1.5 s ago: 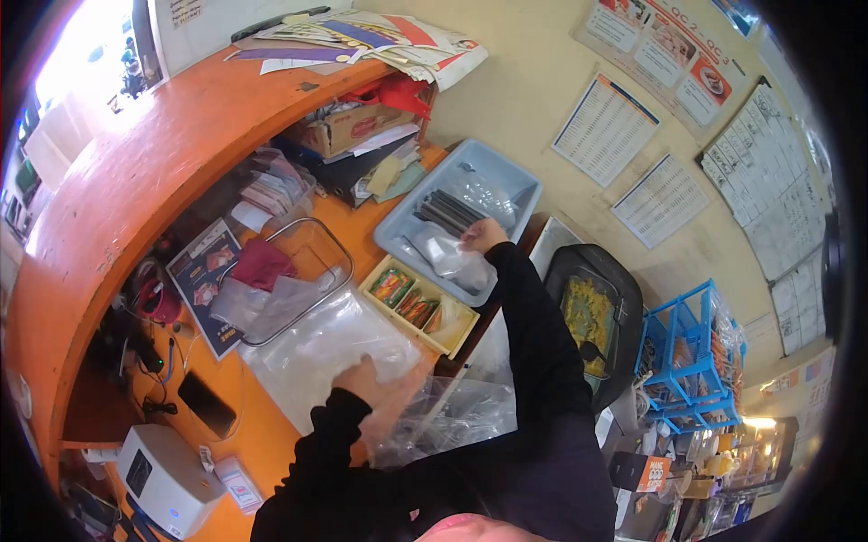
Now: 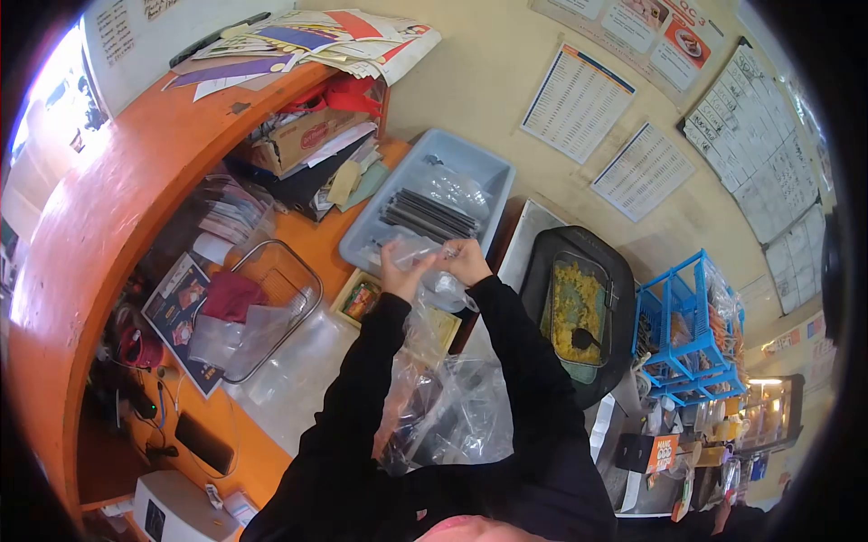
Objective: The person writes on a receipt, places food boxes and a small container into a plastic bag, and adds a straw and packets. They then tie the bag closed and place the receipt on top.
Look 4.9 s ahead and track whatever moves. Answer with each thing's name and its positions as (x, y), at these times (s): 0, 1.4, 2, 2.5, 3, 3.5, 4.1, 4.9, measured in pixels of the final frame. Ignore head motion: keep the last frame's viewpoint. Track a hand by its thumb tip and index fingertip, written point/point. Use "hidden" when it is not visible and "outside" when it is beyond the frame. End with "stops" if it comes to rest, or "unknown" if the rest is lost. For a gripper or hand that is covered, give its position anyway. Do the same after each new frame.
large clear plastic bag: (418, 318) (405, 426) (597, 468) (574, 484) (538, 472) (524, 466) (521, 465) (511, 448)
orange Mang Katsu box: (648, 453) (648, 453) (660, 443) (670, 434) (529, 497) (549, 498) (558, 468) (596, 452)
left hand: (430, 258)/(402, 243) (489, 487)/(503, 485) (587, 524)/(650, 492) (603, 538)/(651, 501) (566, 529)/(576, 521) (515, 483)/(535, 447) (534, 495)/(541, 482) (519, 474)/(537, 445)
right hand: (430, 263)/(441, 263) (400, 454)/(390, 443) (690, 484)/(687, 480) (669, 460)/(697, 425) (529, 525)/(563, 476) (539, 519)/(551, 480) (557, 485)/(561, 466) (596, 499)/(592, 483)

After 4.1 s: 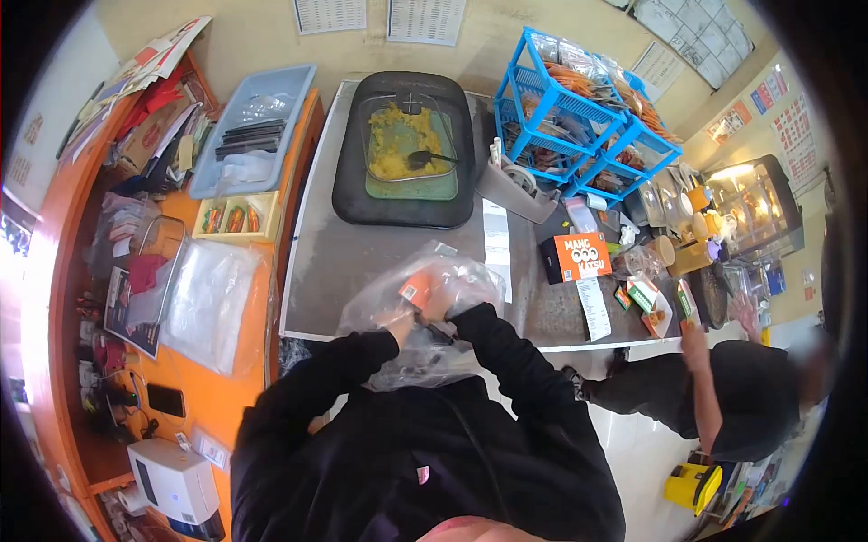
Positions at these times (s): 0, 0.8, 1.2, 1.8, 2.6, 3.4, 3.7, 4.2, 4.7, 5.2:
large clear plastic bag: (423, 312) (392, 292) (391, 300) (416, 293) (402, 278) (402, 278) (402, 278) (402, 278) (395, 295) (396, 295)
orange Mang Katsu box: (427, 289) (459, 254) stops
orange Mang Katsu box: (576, 257) (576, 257) (576, 253) (568, 290) (571, 290) (540, 281) (540, 281) (539, 279) (512, 286) (378, 276)
paper receipt with handwriting: (593, 308) (593, 308) (593, 308) (593, 308) (577, 275) (559, 226) (552, 230) (561, 242) stops
left hand: (406, 325)/(410, 309) (382, 307)/(387, 270) (375, 348)/(331, 326) (434, 342)/(417, 333) (550, 296)/(586, 266) (553, 207)/(566, 188) (547, 209)/(558, 191) (562, 201)/(564, 163) (394, 368)/(373, 331) (347, 363)/(320, 299)
right hand: (428, 307)/(430, 285) (459, 302)/(454, 286) (580, 266)/(564, 233) (559, 302)/(576, 265) (590, 278)/(594, 274) (574, 222)/(574, 222) (565, 219)/(563, 216) (556, 280)/(556, 246) (525, 327)/(525, 247) (364, 307)/(396, 274)

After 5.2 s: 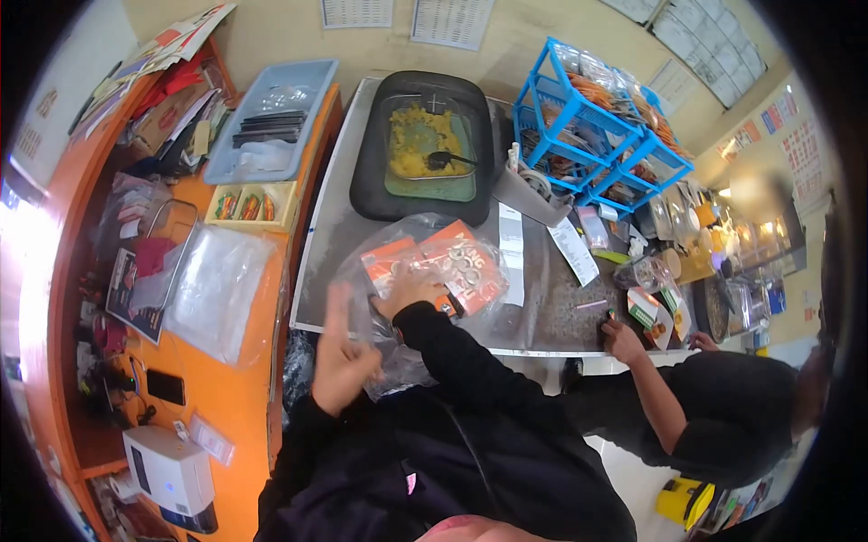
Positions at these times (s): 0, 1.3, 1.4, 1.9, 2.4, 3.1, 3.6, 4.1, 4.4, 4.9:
large clear plastic bag: (414, 291) (411, 257) (409, 268) (396, 263) (439, 272) stops
orange Mang Katsu box: (395, 272) (403, 285) stops
white strip of sticker labels: (511, 253) (511, 253) (511, 253) (511, 253) (511, 253) (513, 239) (517, 258) (559, 274) (568, 271) (562, 265)
left hand: (368, 355)/(343, 290) (353, 285)/(342, 223) (357, 281)/(346, 218) (345, 228)/(343, 195) (559, 371)/(577, 360) (507, 268)/(501, 241) (523, 253)/(518, 242) (566, 258)/(565, 258) (566, 262)/(568, 264) (564, 250)/(567, 250)
right hand: (380, 302)/(413, 271) (419, 289)/(424, 265) (411, 288)/(419, 259) (427, 308)/(420, 273) (534, 274)/(540, 273) (510, 267)/(523, 256) (530, 262)/(538, 255) (573, 289)/(580, 276) (583, 292)/(590, 282) (576, 306)/(582, 299)

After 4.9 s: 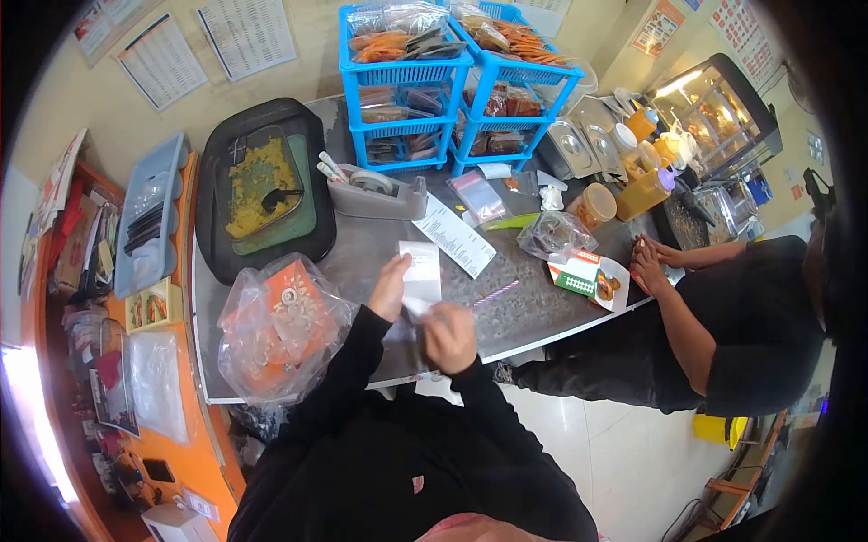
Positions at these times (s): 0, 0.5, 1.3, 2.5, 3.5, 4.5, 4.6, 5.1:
large clear plastic bag: (281, 329) (281, 329) (281, 329) (281, 329) (260, 337) (264, 326) stops
white strip of sticker labels: (420, 271) (416, 268) (407, 268) (407, 268) (407, 268) (403, 267) (402, 274) (407, 289)
small white, green and orange food box: (626, 261) (626, 261) (532, 327) (457, 321) (250, 355) (244, 347) stops
small white sticker label: (418, 309) (432, 358) (470, 358) (465, 332) hidden hidden hidden hidden
left hand: (409, 257)/(420, 252) (409, 248)/(396, 223) (524, 325)/(515, 292) (436, 312)/(456, 308) (166, 388)/(163, 362) (353, 375)/(349, 354) (377, 316)/(371, 302) (415, 284)/(415, 281)
right hand: (429, 329)/(429, 322) (445, 374)/(453, 364) (505, 355)/(522, 345) (478, 331)/(517, 316) (245, 327)/(250, 328) (413, 271)/(427, 263) (412, 276)/(422, 262) (428, 307)/(430, 302)

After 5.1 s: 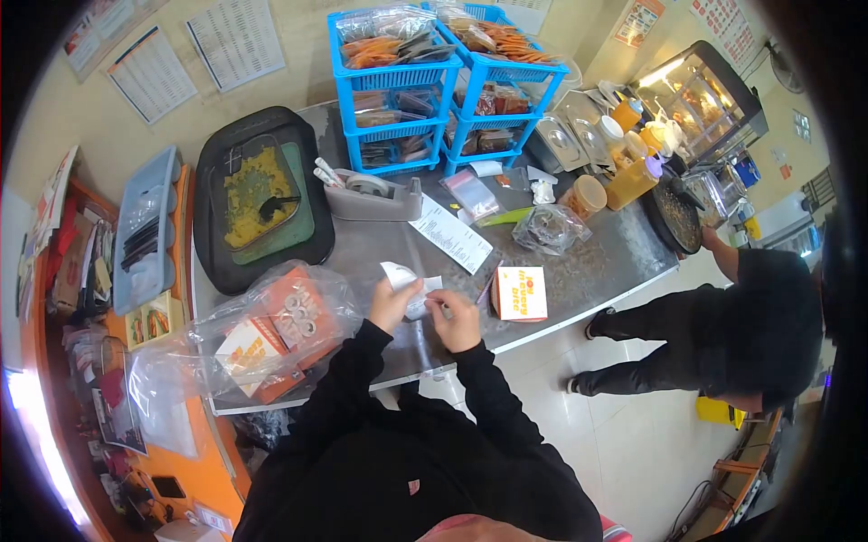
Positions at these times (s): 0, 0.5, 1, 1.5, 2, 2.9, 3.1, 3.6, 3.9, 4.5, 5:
large clear plastic bag: (264, 336) (264, 336) (264, 336) (264, 336) (264, 336) (282, 328) (295, 323) (285, 306) (283, 302) (299, 301) (286, 314)
white strip of sticker labels: (410, 287) (375, 258) (358, 272) stops
small white, green and orange food box: (519, 293) (525, 291) (521, 313) (491, 298) (453, 317) (256, 321) (277, 322) (207, 352) (207, 352) (288, 295) (273, 335)
left hand: (417, 282)/(417, 279) (385, 245)/(350, 231) (503, 292)/(502, 271) (463, 279)/(459, 264) (434, 305)/(428, 273) (177, 420)/(164, 419) (183, 420)/(165, 411) (123, 338)/(110, 355) (125, 329)/(117, 347) (235, 375)/(211, 340) (133, 371)/(137, 360)
right hand: (431, 304)/(433, 298) (492, 321)/(535, 303) (514, 343)/(563, 317) (481, 319)/(500, 312) (476, 324)/(512, 288) (267, 297)/(265, 296) (288, 306)/(301, 291) (307, 290)/(323, 255) (251, 311)/(248, 299) (288, 319)/(282, 299) (288, 328)/(275, 311)

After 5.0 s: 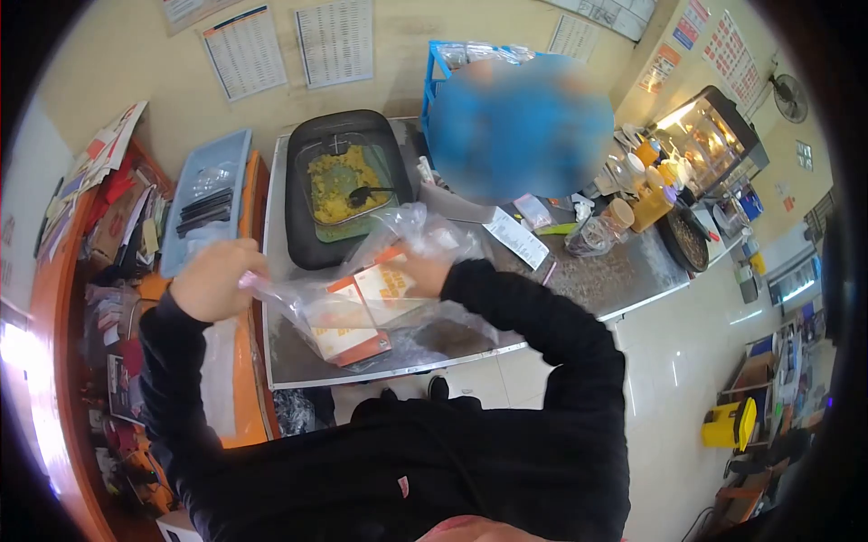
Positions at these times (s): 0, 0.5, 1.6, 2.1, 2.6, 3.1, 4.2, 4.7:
large clear plastic bag: (369, 291) (382, 283) (368, 294) (360, 284) (367, 286) (384, 291) (402, 279) (367, 293)
white strip of sticker labels: (442, 241) (442, 241) (442, 241) (442, 241) (442, 241) hidden (434, 249) (479, 255)
left hand: (251, 290)/(263, 278) (246, 318)/(248, 282) (293, 335)/(296, 318) (249, 310)/(213, 281) (243, 281)/(207, 254) (379, 355)/(316, 352) (360, 324)/(320, 316) (450, 305)/(420, 285)
right hand: (405, 284)/(392, 270) (590, 190)/(582, 190) (344, 310)/(346, 305) (442, 230)/(459, 209) (478, 210)/(450, 201) (429, 253)/(426, 234) (437, 244)/(440, 248) (495, 263)/(500, 229)

